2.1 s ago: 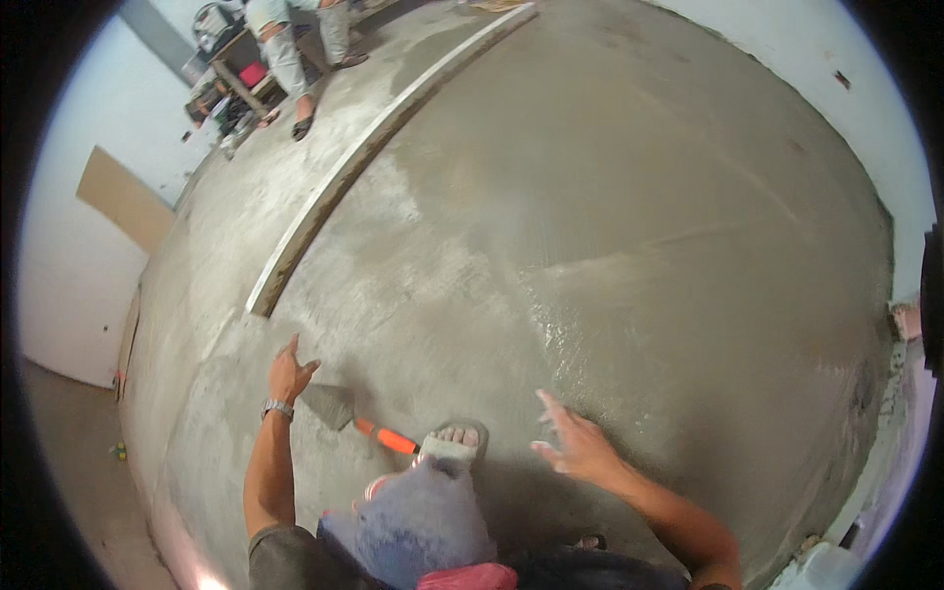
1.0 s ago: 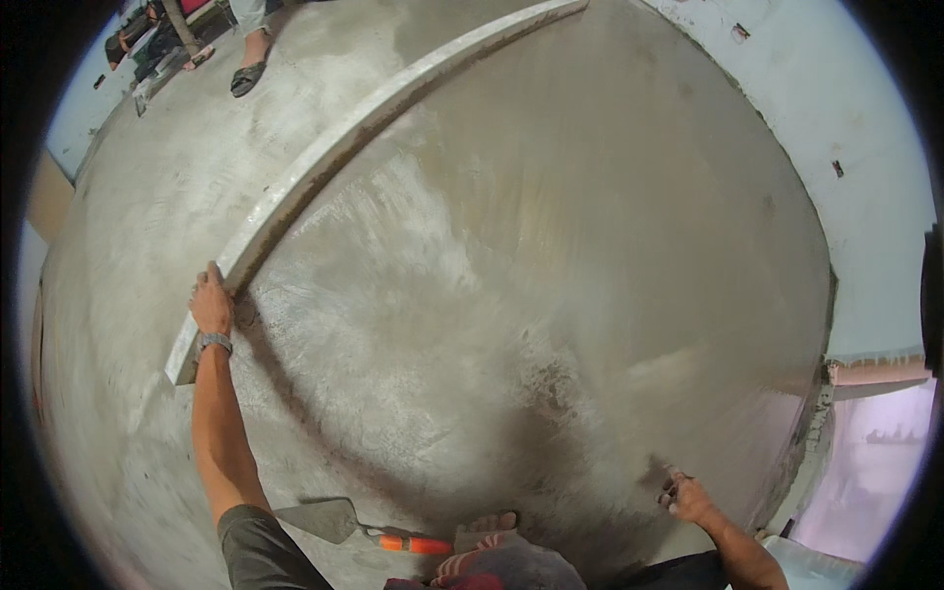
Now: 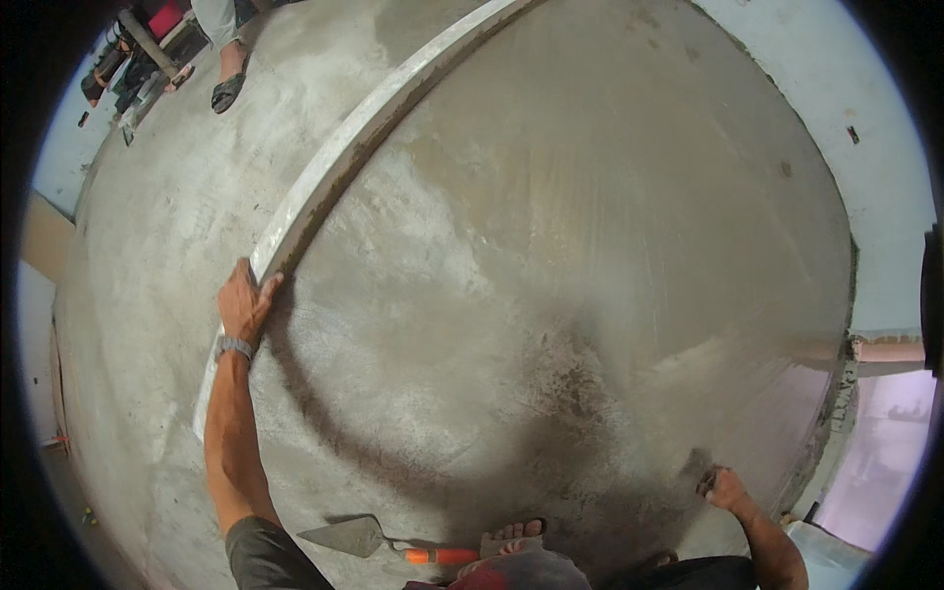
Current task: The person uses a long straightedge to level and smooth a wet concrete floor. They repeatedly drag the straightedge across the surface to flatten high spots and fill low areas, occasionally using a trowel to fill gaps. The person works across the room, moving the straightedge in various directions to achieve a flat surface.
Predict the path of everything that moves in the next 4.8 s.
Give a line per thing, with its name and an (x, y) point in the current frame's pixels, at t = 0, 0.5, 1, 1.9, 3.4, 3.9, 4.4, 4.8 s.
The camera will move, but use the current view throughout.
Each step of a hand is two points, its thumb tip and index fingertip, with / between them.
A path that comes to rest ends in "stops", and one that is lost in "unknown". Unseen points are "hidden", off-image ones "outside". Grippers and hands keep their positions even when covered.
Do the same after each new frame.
long aluminum straightedge: (325, 171) (296, 185) (291, 181) (323, 176) (388, 179) (419, 186) (420, 148) (447, 186)
left hand: (272, 274)/(241, 265) (243, 328)/(212, 316) (278, 230)/(245, 223) (290, 252)/(263, 228) (346, 258)/(325, 230) (348, 299)/(315, 273) (425, 176)/(410, 125) (429, 245)/(413, 186)
right hand: (700, 491)/(703, 476) (709, 497)/(708, 489) (713, 492)/(712, 474) (707, 504)/(708, 492) (711, 494)/(710, 476) (717, 505)/(720, 487) (712, 516)/(714, 497) (716, 507)/(714, 486)

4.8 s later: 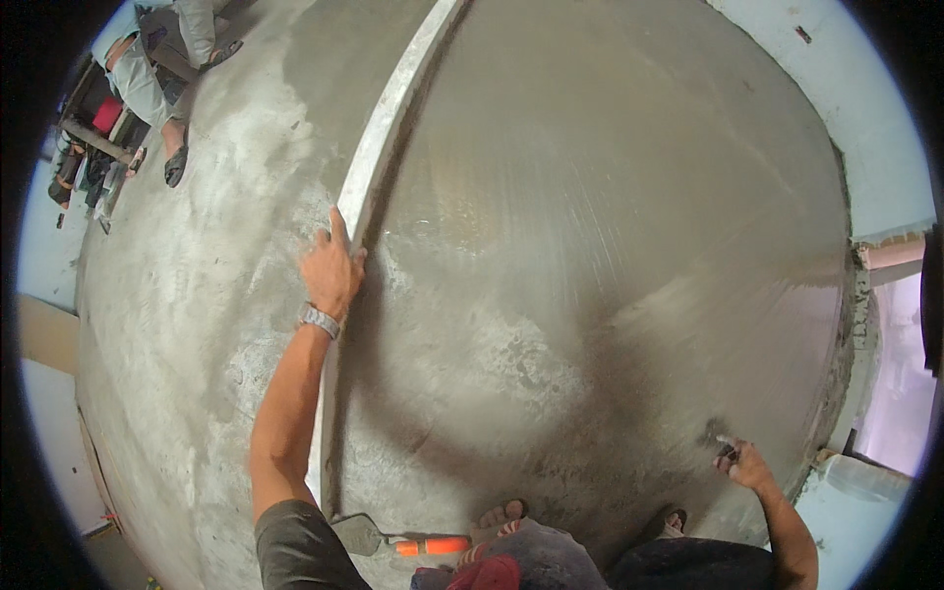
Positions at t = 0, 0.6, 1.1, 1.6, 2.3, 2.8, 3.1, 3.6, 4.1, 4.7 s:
long aluminum straightedge: (358, 199) (377, 209) (415, 184) (463, 164) (509, 170) (536, 181) (550, 183) (589, 176) hidden hidden
left hand: (359, 256)/(329, 208) (364, 351)/(337, 295) (410, 282)/(392, 222) (457, 249)/(438, 189) (518, 241)/(492, 182) (551, 250)/(529, 192) (566, 258)/(540, 199) (603, 313)/(550, 240) unknown
right hand: (728, 464)/(723, 440) (664, 464)/(665, 426) (469, 478)/(468, 429) (417, 446)/(461, 386) (492, 425)/(532, 367) (529, 428)/(568, 371) (540, 431)/(579, 373) (574, 459)/(626, 380) unknown

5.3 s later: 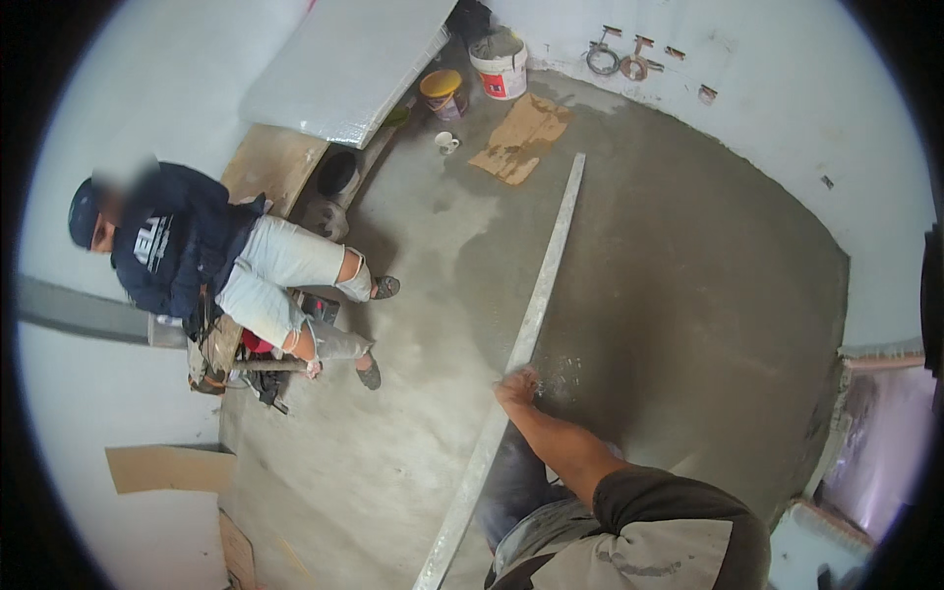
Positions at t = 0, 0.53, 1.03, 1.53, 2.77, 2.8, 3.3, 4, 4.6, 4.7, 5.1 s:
long aluminum straightedge: (524, 351) (556, 240) (626, 160) (676, 144) (703, 142) (704, 142) (709, 147) (711, 138) (690, 128) (692, 129) (713, 139)
left hand: (422, 551)/(404, 538) (386, 334)/(380, 314) (445, 165)/(446, 154) (509, 80)/(514, 76) (602, 107)/(607, 97) (604, 108)/(609, 98) (628, 117)/(630, 108) (644, 114)/(648, 105) (647, 114)/(658, 106) stops
right hand: (494, 382)/(527, 364) (491, 273)/(530, 284) (563, 157)/(598, 178) (629, 119)/(648, 143) (720, 149)/(728, 162) (721, 150)/(729, 163) (735, 160)/(743, 174) (730, 154)/(745, 170) (671, 171)/(691, 181) (663, 170)/(683, 180) (655, 159)/(671, 166)

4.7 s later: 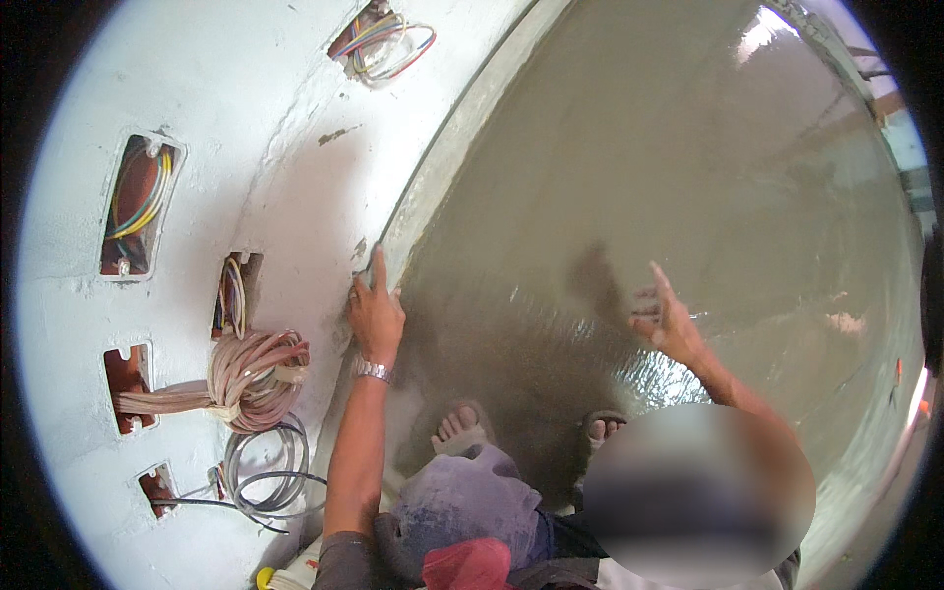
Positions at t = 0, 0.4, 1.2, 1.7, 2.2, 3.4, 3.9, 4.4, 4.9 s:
long aluminum straightedge: (443, 159) (481, 100) (490, 87) (494, 92) (498, 87) (512, 84) (524, 97) (532, 95) (541, 90)
left hand: (394, 292)/(372, 252) (401, 282)/(372, 245) (396, 289)/(367, 261) (404, 283)/(377, 249) (411, 272)/(382, 236) (428, 271)/(402, 234) (435, 296)/(410, 251) (451, 282)/(429, 237) (465, 275)/(441, 228)
right hand: (632, 323)/(655, 262) (600, 342)/(607, 284) (418, 170)/(434, 138) (427, 159)/(446, 129) (435, 146)/(452, 121) (455, 144)/(473, 121) (460, 161)/(479, 138) (475, 145)/(495, 128) (490, 136)/(506, 121)

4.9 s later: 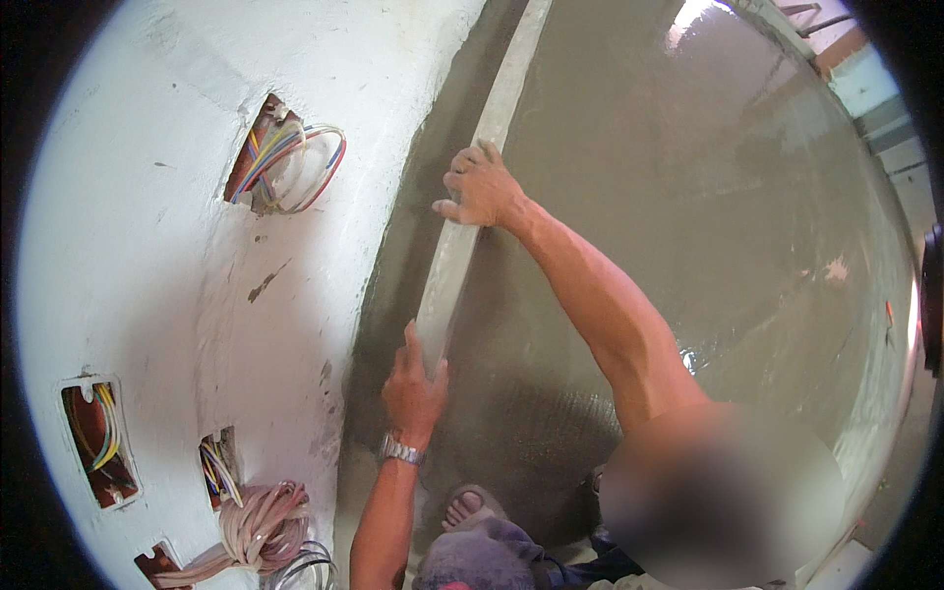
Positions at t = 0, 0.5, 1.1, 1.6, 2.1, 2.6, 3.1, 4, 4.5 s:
long aluminum straightedge: (485, 147) (498, 164) (515, 166) (532, 155) (537, 173) (550, 190) (564, 182) (593, 195) (595, 202)
left hand: (442, 366)/(407, 325) (456, 393)/(421, 353) (473, 404)/(438, 360) (489, 388)/(458, 346) (504, 378)/(473, 327) (520, 400)/(492, 351) (528, 416)/(504, 369) (560, 406)/(536, 359) (582, 325)/(551, 275)
right hand: (439, 211)/(453, 187) (451, 232)/(460, 211) (468, 241)/(475, 219) (486, 226)/(493, 207) (503, 202)/(508, 186) (515, 226)/(518, 206) (524, 247)/(528, 229) (546, 273)/(560, 241) (519, 411)/(566, 366)

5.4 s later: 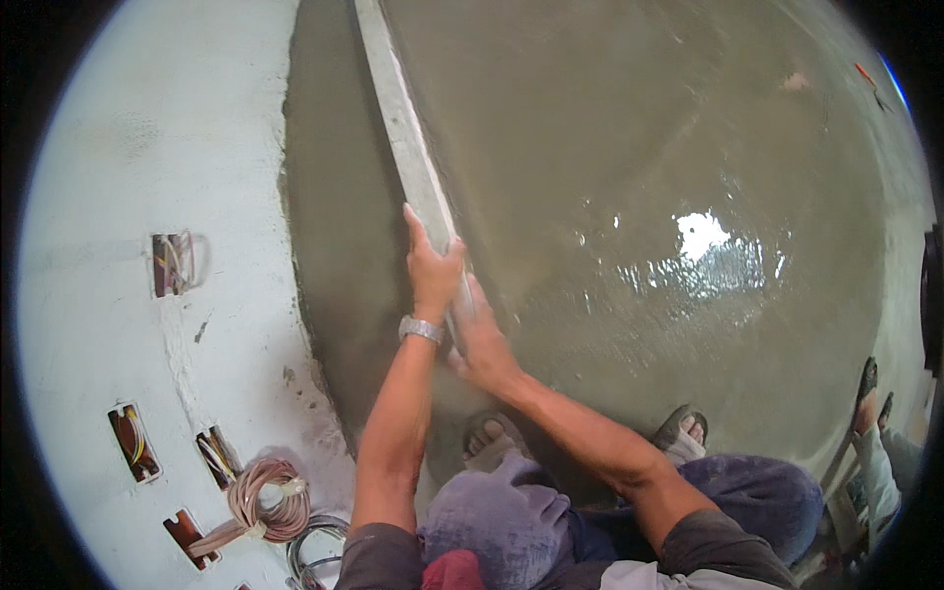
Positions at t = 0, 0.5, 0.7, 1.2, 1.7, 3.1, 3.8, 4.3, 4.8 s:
long aluminum straightedge: (413, 155) (415, 123) (423, 129) (442, 138) (460, 140) (500, 124) (512, 117) (525, 115) (535, 113)
left hand: (459, 242)/(407, 210) (464, 223)/(410, 191) (485, 248)/(429, 214) (497, 242)/(441, 208) (512, 234)/(455, 201) (552, 210)/(493, 177) (578, 232)/(519, 198) (593, 233)/(537, 199) (604, 234)/(549, 199)
right hand: (454, 355)/(459, 287) (465, 339)/(470, 269) (483, 361)/(489, 293) (504, 363)/(509, 293) (515, 349)/(520, 278) (553, 330)/(560, 257) (580, 348)/(587, 276) (594, 349)/(603, 279) (606, 350)/(614, 279)

